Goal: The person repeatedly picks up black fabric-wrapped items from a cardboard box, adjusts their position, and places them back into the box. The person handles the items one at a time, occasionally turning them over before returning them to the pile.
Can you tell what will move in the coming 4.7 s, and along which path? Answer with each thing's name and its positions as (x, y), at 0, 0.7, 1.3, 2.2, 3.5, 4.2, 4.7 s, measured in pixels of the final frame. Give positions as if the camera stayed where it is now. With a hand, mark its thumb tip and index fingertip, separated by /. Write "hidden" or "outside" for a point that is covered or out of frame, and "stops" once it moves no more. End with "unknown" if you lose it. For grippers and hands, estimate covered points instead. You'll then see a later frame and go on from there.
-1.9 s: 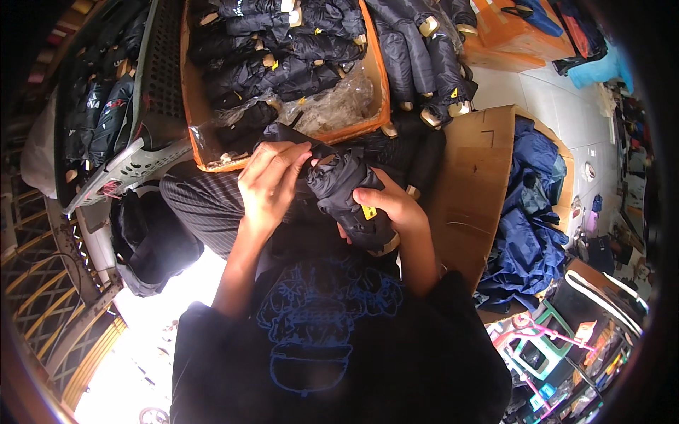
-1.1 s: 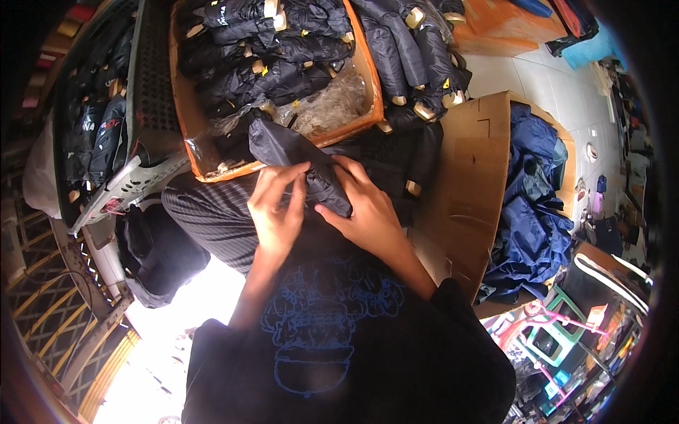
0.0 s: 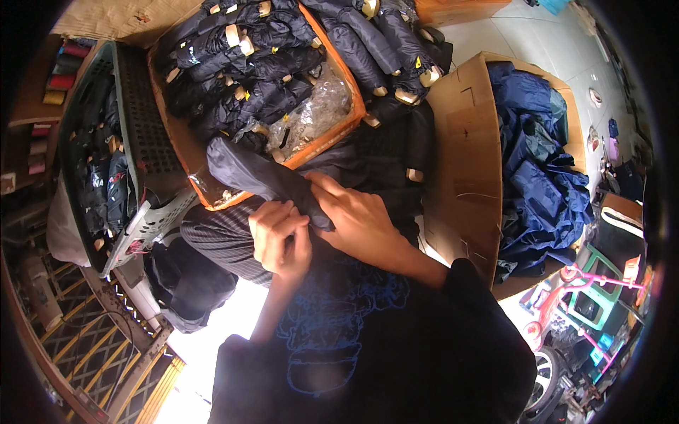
folded black umbrella: (324, 216) (335, 251) (328, 250) (348, 248) (328, 242) stops
black umbrella sleeve: (258, 174) (278, 188) (298, 186) (324, 184) (284, 195) stops
left hand: (297, 210)/(299, 214) (310, 224)/(310, 227) (278, 209)/(283, 195) (344, 234)/(347, 227) (310, 218)/(316, 196) (301, 226)/(329, 209) (307, 224)/(335, 219)
right hand: (318, 227)/(317, 191) (328, 222)/(325, 212) (325, 230)/(328, 214) (352, 223)/(347, 209) (327, 260)/(340, 213) (347, 258)/(338, 239) (349, 258)/(339, 241)

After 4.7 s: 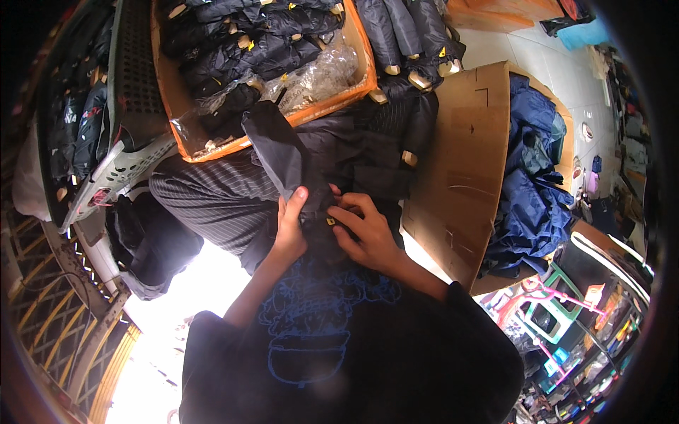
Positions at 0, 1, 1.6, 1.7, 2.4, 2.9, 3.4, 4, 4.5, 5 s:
folded black umbrella: (316, 216) (319, 215) (337, 223) (339, 218) (335, 206) (318, 203) (315, 171) (305, 146) (275, 161) (367, 164)
black umbrella sleeve: (281, 152) (291, 147) (324, 172) (336, 175) (332, 188) (305, 182) (305, 157) (297, 132) (260, 152) (361, 161)
left hand: (299, 189)/(327, 188) (294, 179)/(326, 176) (341, 221)/(345, 206) (348, 231)/(347, 217) (346, 226)/(348, 197) (338, 223)/(338, 193) (345, 205)/(345, 182) (345, 200)/(339, 150) (321, 198)/(319, 146) (318, 166)/(314, 151)
right hand: (336, 231)/(330, 212) (337, 232)/(327, 211) (358, 211)/(357, 187) (342, 204)/(336, 190) (328, 237)/(327, 223) (339, 259)/(330, 234) (331, 230)/(330, 212) (326, 211)/(322, 187) (319, 212)/(313, 195) (395, 197)/(395, 175)

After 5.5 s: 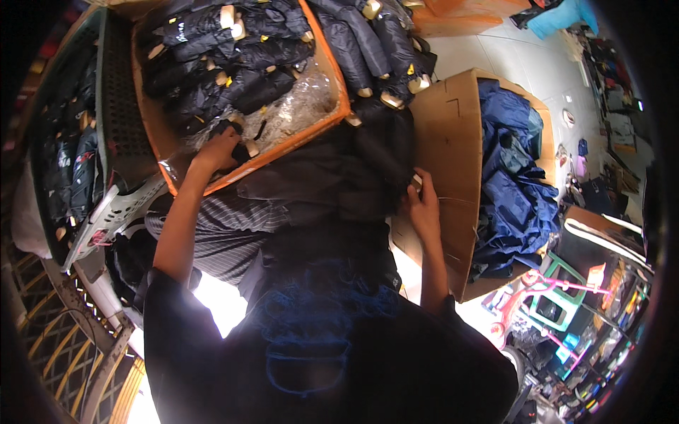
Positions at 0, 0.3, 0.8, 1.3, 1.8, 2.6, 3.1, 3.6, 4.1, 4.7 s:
folded black umbrella: (386, 161) (378, 142) (377, 130) stops
black umbrella sleeve: (384, 158) (373, 142) (373, 132) stops
folded black umbrella: (228, 148) (228, 142) (226, 142) (201, 145) (376, 193) (367, 186) (406, 215) (353, 233) (370, 221) (344, 231)
black umbrella sleeve: hidden hidden hidden hidden hidden (331, 166) (344, 172) (311, 137) (318, 145) (315, 154)
left hand: (233, 163)/(241, 140) (231, 166)/(236, 143) (230, 167)/(232, 139) (211, 142)/(195, 130) (350, 228)/(366, 217) (317, 174)/(330, 161) (313, 162)/(323, 152) (318, 166)/(313, 163) (341, 175)/(335, 173) (308, 207)/(303, 185)
right hand: (408, 190)/(411, 171) (408, 154)/(415, 136) (383, 201)/(380, 187) (382, 186)/(383, 174) (408, 161)/(361, 162) (396, 167)/(360, 159) (433, 204)/(379, 193) (356, 229)/(337, 190) (354, 227)/(359, 182) (337, 231)/(337, 201)

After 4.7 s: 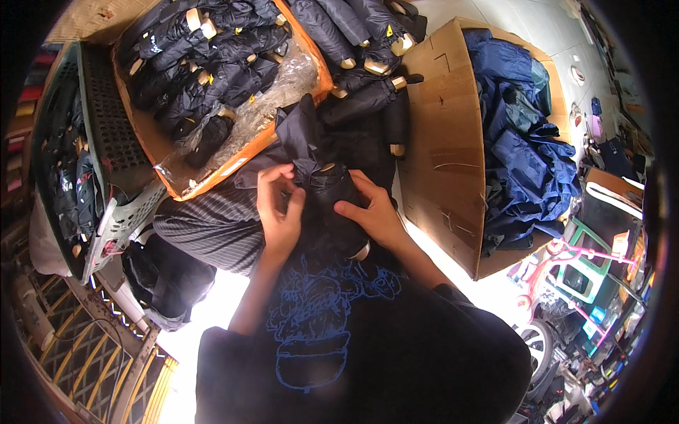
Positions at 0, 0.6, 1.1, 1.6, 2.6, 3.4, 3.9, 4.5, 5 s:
black umbrella sleeve: (300, 135) (297, 142) (302, 143) (303, 143) (308, 146) (297, 145) (304, 142) (310, 144) (313, 147)
left hand: (301, 190)/(292, 168) (306, 197)/(305, 191) (310, 192)/(309, 183) (314, 191)/(313, 185) (317, 187)/(321, 174) (314, 189)/(318, 173) (305, 181)/(325, 172) (298, 172)/(327, 164) (325, 189)/(324, 173)
right hand: (333, 211)/(332, 180) (328, 217)/(339, 181) (327, 216)/(346, 176) (326, 217)/(344, 170) (326, 221)/(344, 185) (328, 220)/(337, 180) (327, 218)/(337, 180) (327, 219)/(333, 185) (331, 215)/(347, 176)

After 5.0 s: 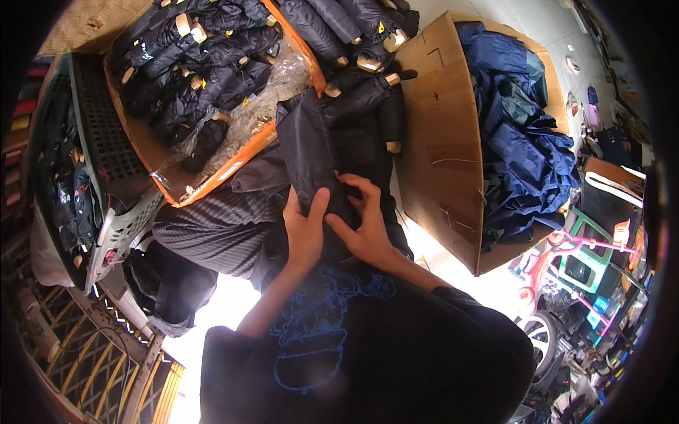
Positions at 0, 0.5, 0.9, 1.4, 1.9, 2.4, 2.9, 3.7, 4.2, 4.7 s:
folded black umbrella: (335, 212) (344, 212) (341, 213) (332, 213) (292, 181) (265, 172) (241, 166) (246, 159) (250, 188) (365, 178)
black umbrella sleeve: (308, 148) (325, 141) (329, 150) (302, 160) (262, 157) (244, 155) (221, 150) (232, 150) (237, 181) (362, 173)
left hand: (321, 190)/(320, 174) (326, 211)/(325, 181) (326, 179)/(334, 166) (322, 202)/(329, 178) (297, 189)/(298, 163) (277, 182)/(285, 155) (241, 212)/(255, 118) (299, 192)/(298, 160) (279, 206)/(257, 152) (348, 204)/(347, 166)
right hand: (329, 216)/(343, 176) (340, 186)/(336, 174) (331, 203)/(329, 176) (337, 236)/(336, 211) (305, 219)/(313, 177) (301, 220)/(297, 183) (297, 222)/(290, 216) (286, 201)/(278, 181) (283, 223)/(276, 194) (368, 204)/(366, 185)

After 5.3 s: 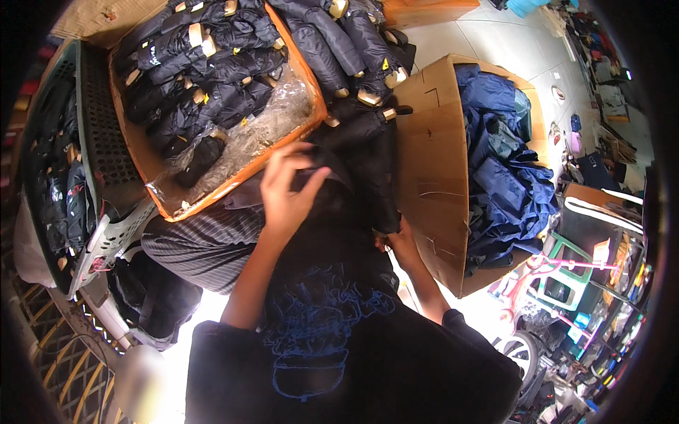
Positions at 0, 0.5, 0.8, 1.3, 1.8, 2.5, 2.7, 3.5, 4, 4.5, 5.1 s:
folded black umbrella: (376, 193) (330, 192) (330, 192) (330, 192) (330, 192) (330, 192) (330, 192) hidden hidden hidden hidden
black umbrella sleeve: (373, 188) (325, 189) (325, 189) (325, 189) (325, 189) (325, 189) (325, 189) hidden hidden hidden hidden
black umbrella sleeve: (327, 170) (274, 169) (290, 169) (281, 172) (190, 174) (190, 183) (191, 187) (253, 152) (293, 142) (295, 141) (304, 148)
folded black umbrella: (243, 104) (243, 104) (243, 104) (243, 104) (243, 104) (241, 115) (248, 114) (332, 171) (341, 220) (342, 207) (343, 208)
left hand: (319, 171)/(311, 167) (215, 208)/(233, 185) (293, 213)/(291, 194) (271, 198)/(268, 192) (202, 205)/(187, 195) (198, 221)/(186, 211) (201, 223)/(187, 211) (252, 180)/(253, 169) (298, 177)/(304, 161) (304, 184)/(310, 169) (319, 196)/(319, 184)
right hand: (379, 226)/(381, 221) (357, 208)/(361, 186) (293, 189)/(301, 176) (300, 197)/(300, 181) (249, 109)/(246, 105) (259, 124)/(238, 102) (261, 131)/(249, 94) (339, 142)/(302, 134) (336, 209)/(308, 189) (330, 201)/(333, 170) (322, 208)/(339, 163)

